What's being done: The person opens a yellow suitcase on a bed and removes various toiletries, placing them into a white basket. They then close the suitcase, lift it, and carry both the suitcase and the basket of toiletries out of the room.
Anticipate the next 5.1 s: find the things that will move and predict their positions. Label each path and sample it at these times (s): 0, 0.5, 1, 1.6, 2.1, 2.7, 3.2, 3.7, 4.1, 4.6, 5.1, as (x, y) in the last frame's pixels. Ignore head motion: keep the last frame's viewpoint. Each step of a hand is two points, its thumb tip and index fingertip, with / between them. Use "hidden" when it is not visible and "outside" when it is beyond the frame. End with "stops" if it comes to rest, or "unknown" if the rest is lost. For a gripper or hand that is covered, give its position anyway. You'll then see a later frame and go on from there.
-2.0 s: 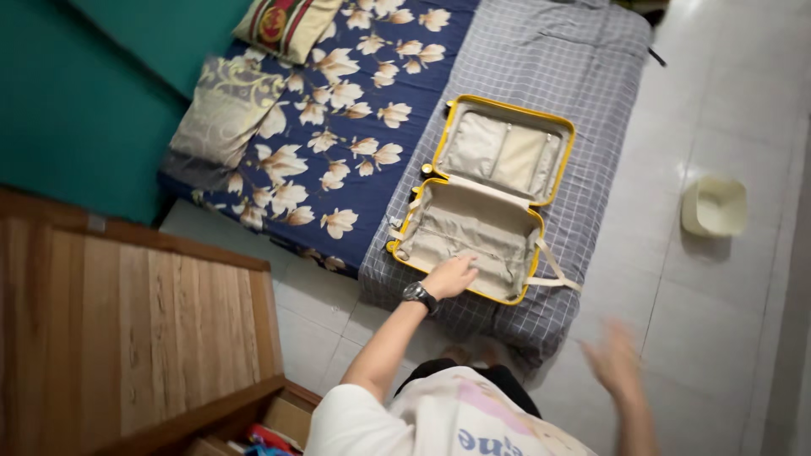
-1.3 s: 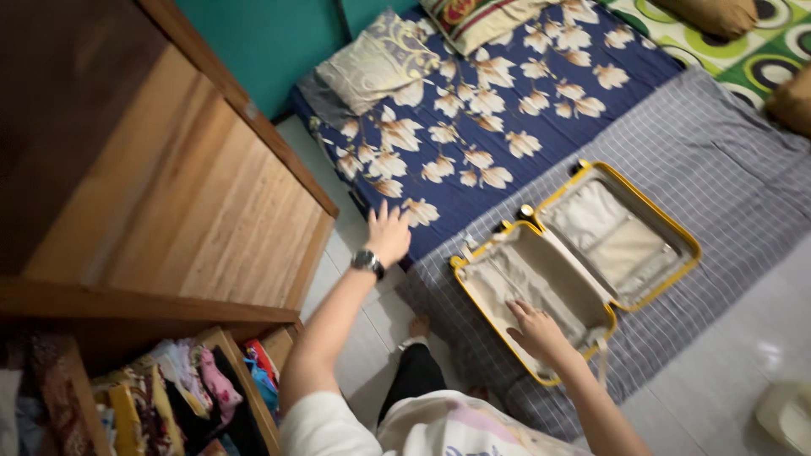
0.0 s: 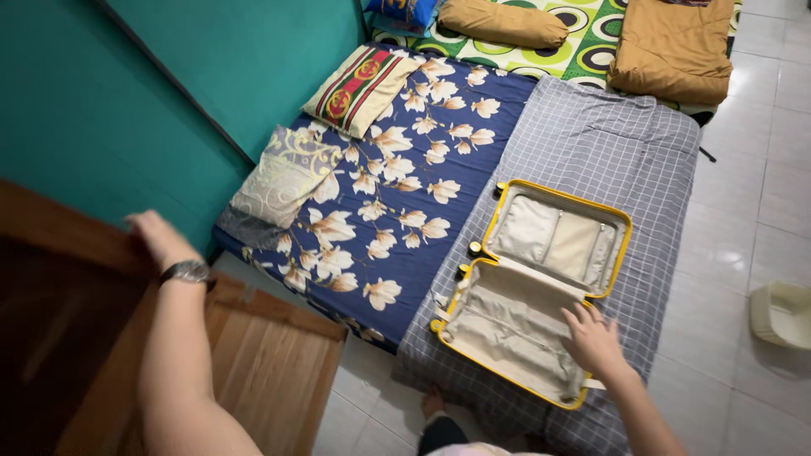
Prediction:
wooden wardrobe door: (165, 361) (186, 408) outside outside outside outside stops
left hand: (166, 244)/(149, 235) (336, 309)/(313, 291) (416, 391)/(392, 361) outside/(324, 442) outside (514, 387)/(482, 368) (635, 317)/(625, 318) (515, 271)/(492, 266) (464, 229)/(448, 230) (523, 234)/(513, 231) (530, 253)/(523, 246)
right hand: (565, 342)/(567, 309) (592, 349)/(584, 318) (595, 342)/(579, 314) (620, 369)/(601, 335) (628, 370)/(614, 337) (678, 352)/(667, 326) (646, 324)/(628, 311) (629, 319)/(620, 311) (655, 306)/(636, 301) (597, 258)/(594, 253) (584, 246)/(580, 228)

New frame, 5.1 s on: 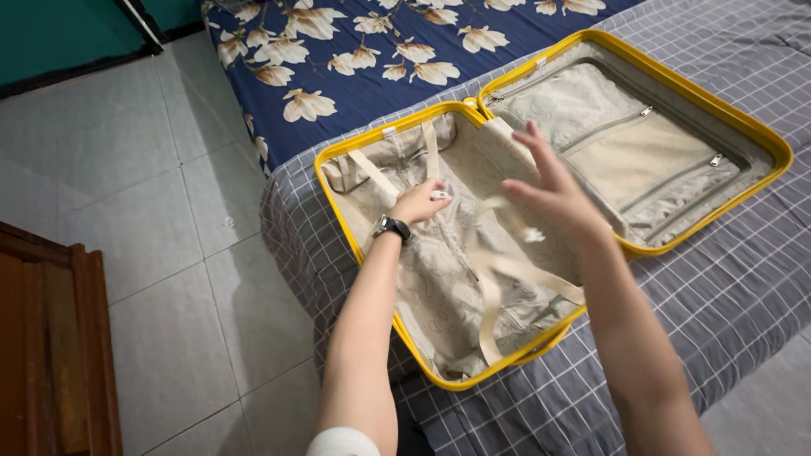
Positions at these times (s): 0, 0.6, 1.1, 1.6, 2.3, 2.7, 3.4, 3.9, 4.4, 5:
yellow suitcase: (545, 196) (545, 196) (545, 196) (545, 196) (545, 196) (545, 196) (545, 196) (545, 196) (545, 196) (526, 190)
left hand: (446, 202)/(444, 191) (435, 210)/(442, 202) (439, 200)/(449, 190) (440, 188)/(451, 175) (438, 176)/(449, 158) (441, 174)/(450, 159) (443, 172)/(446, 164) (448, 175)/(449, 167) (450, 189)/(457, 171) (586, 346)/(604, 285)
right hand: (512, 188)/(517, 142) (493, 220)/(511, 217) (488, 230)/(493, 223) (513, 173)/(507, 174) (462, 190)/(460, 193) (461, 190)/(460, 193) (466, 190)/(464, 192) (462, 192)/(461, 195) (464, 188)/(464, 190) (574, 227)/(604, 219)

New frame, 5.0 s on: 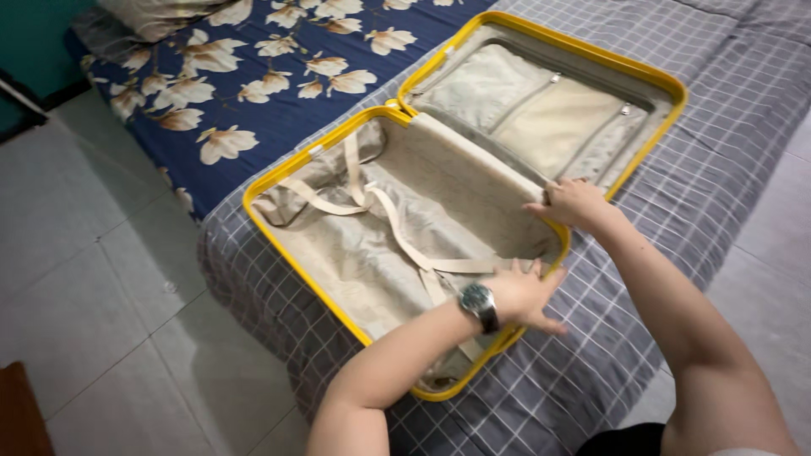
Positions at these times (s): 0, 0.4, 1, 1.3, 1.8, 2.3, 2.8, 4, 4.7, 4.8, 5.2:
yellow suitcase: (469, 184) (467, 180) (442, 212) (432, 227) (430, 232) (431, 230) (418, 230) stops
left hand: (556, 327)/(562, 263) (508, 322)/(551, 268) (464, 224)/(425, 182) (443, 199)/(393, 181) (435, 204)/(402, 180) (440, 198)/(436, 161) (479, 198)/(474, 173) (473, 198)/(471, 171) (508, 223)/(505, 189) (535, 281)/(556, 248) (548, 381)/(561, 375)
right hand: (525, 211)/(551, 198) (560, 214)/(554, 207) (483, 304)/(481, 299) (546, 191)/(554, 192) (619, 195)/(623, 205) (637, 300)/(656, 333) (530, 157)/(510, 141) (637, 188)/(637, 175) (572, 337)/(586, 350) (556, 363)/(567, 371) (544, 419)/(541, 420)

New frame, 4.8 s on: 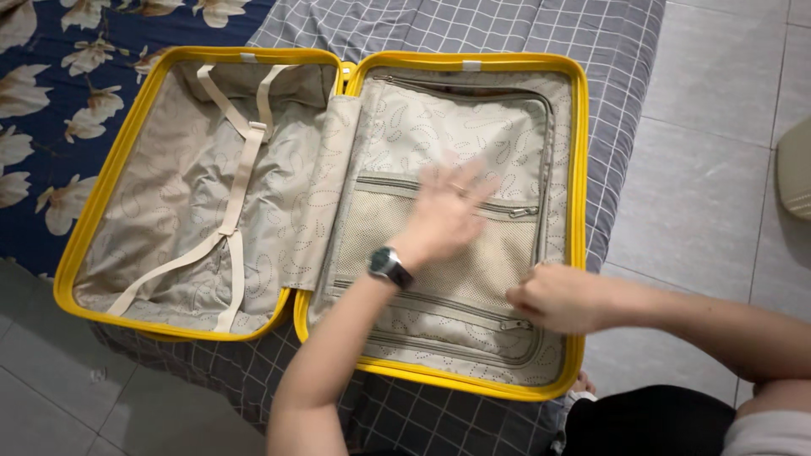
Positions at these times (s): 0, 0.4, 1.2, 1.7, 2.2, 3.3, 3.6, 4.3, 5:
cream plastic basket: (796, 170) (796, 170) (796, 170) (796, 170) (796, 170) (801, 198) (696, 241) (647, 269) (647, 269)
small white spray bottle: hidden hidden hidden (421, 173) (421, 173) (421, 173) (421, 173) (435, 184) (695, 166)
left hand: (480, 226)/(493, 184) (515, 324)/(526, 311) (358, 141)/(361, 120) (130, 208)/(158, 189) (357, 194)/(356, 156) (394, 200)/(386, 159) (408, 193)/(395, 154) (416, 207)/(407, 177) (422, 242)/(417, 195)
right hand: (520, 309)/(531, 311) (520, 375)/(517, 375) (351, 330)/(338, 322) (416, 286)/(393, 273) (506, 181)/(498, 147) (734, 205)/(742, 209) (621, 230)/(622, 239) (501, 201)/(504, 152) (699, 166)/(724, 156)

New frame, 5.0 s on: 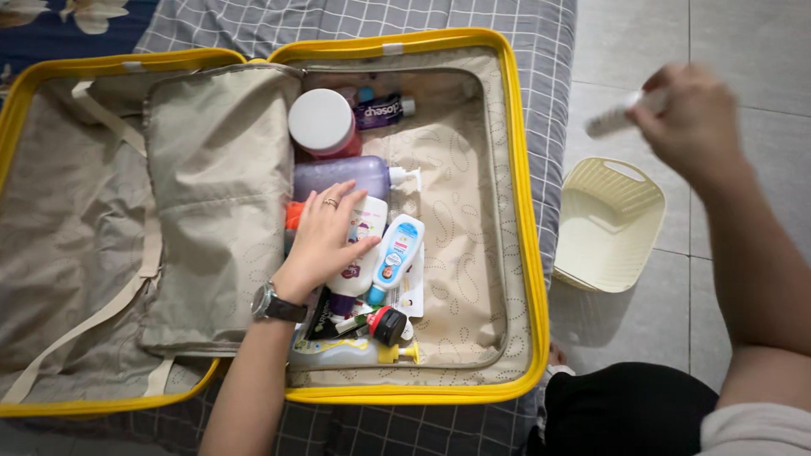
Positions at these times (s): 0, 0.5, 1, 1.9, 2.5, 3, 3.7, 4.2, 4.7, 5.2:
small white spray bottle: (627, 114) (579, 192) (569, 179) stops
white bottle with purple cap: (359, 251) (359, 251) (359, 251) (377, 238) (624, 114) (594, 190) (591, 185) (594, 177) (595, 163) (595, 163)
left hand: (374, 241)/(359, 192) (374, 238)/(362, 193) (372, 220)/(370, 190) (347, 210)/(352, 188) (350, 216)/(352, 189) (359, 217)/(360, 188) (353, 218)/(352, 189) (355, 216)/(354, 186) (361, 211)/(360, 181) (352, 210)/(353, 178)
right hand: (632, 114)/(652, 100) (576, 198)/(582, 181) (422, 259)/(392, 236) (375, 265)/(358, 257) (606, 118)/(644, 87) (591, 190)/(606, 174) (610, 169)/(615, 163) (606, 154)/(628, 157) (509, 100)/(499, 89) (401, 173)/(399, 146)

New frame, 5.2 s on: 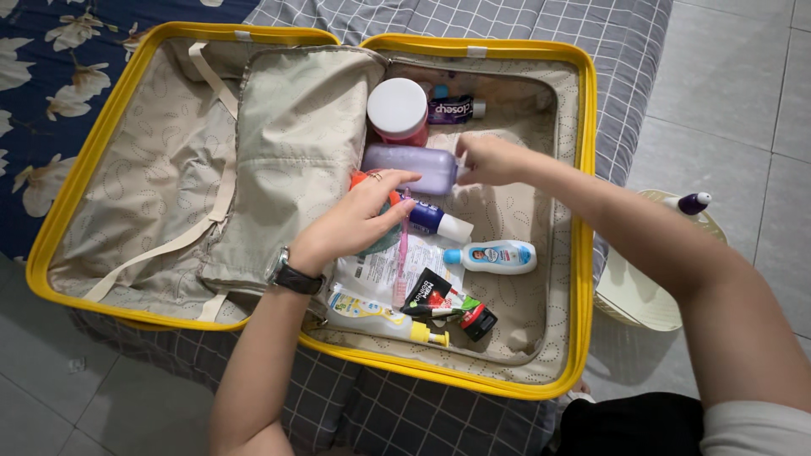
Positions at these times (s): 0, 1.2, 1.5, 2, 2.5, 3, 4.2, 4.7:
lavender pump bottle: (413, 170) (684, 237) (690, 242) stops
dark blue bottle with white cap: (431, 219) (431, 219) (431, 219) (420, 220) (505, 191) (680, 225) (627, 258) (627, 258)
red jar with white lid: (398, 111) (398, 111) (398, 111) (398, 111) (398, 111) (398, 111) (398, 111) (424, 136)
left hand: (412, 206)/(418, 176) (414, 207)/(416, 176) (419, 208)/(422, 175) (409, 211)/(412, 175) (408, 207)/(410, 175) (408, 192)/(412, 160) (400, 206)/(403, 175) (402, 211)/(406, 177)
right hand: (456, 181)/(458, 154) (699, 240)/(702, 233) (695, 237)/(726, 206) (436, 250)/(438, 217) (526, 201)/(530, 174) (679, 230)/(707, 214) (441, 159)/(447, 91) (415, 160)/(421, 85)

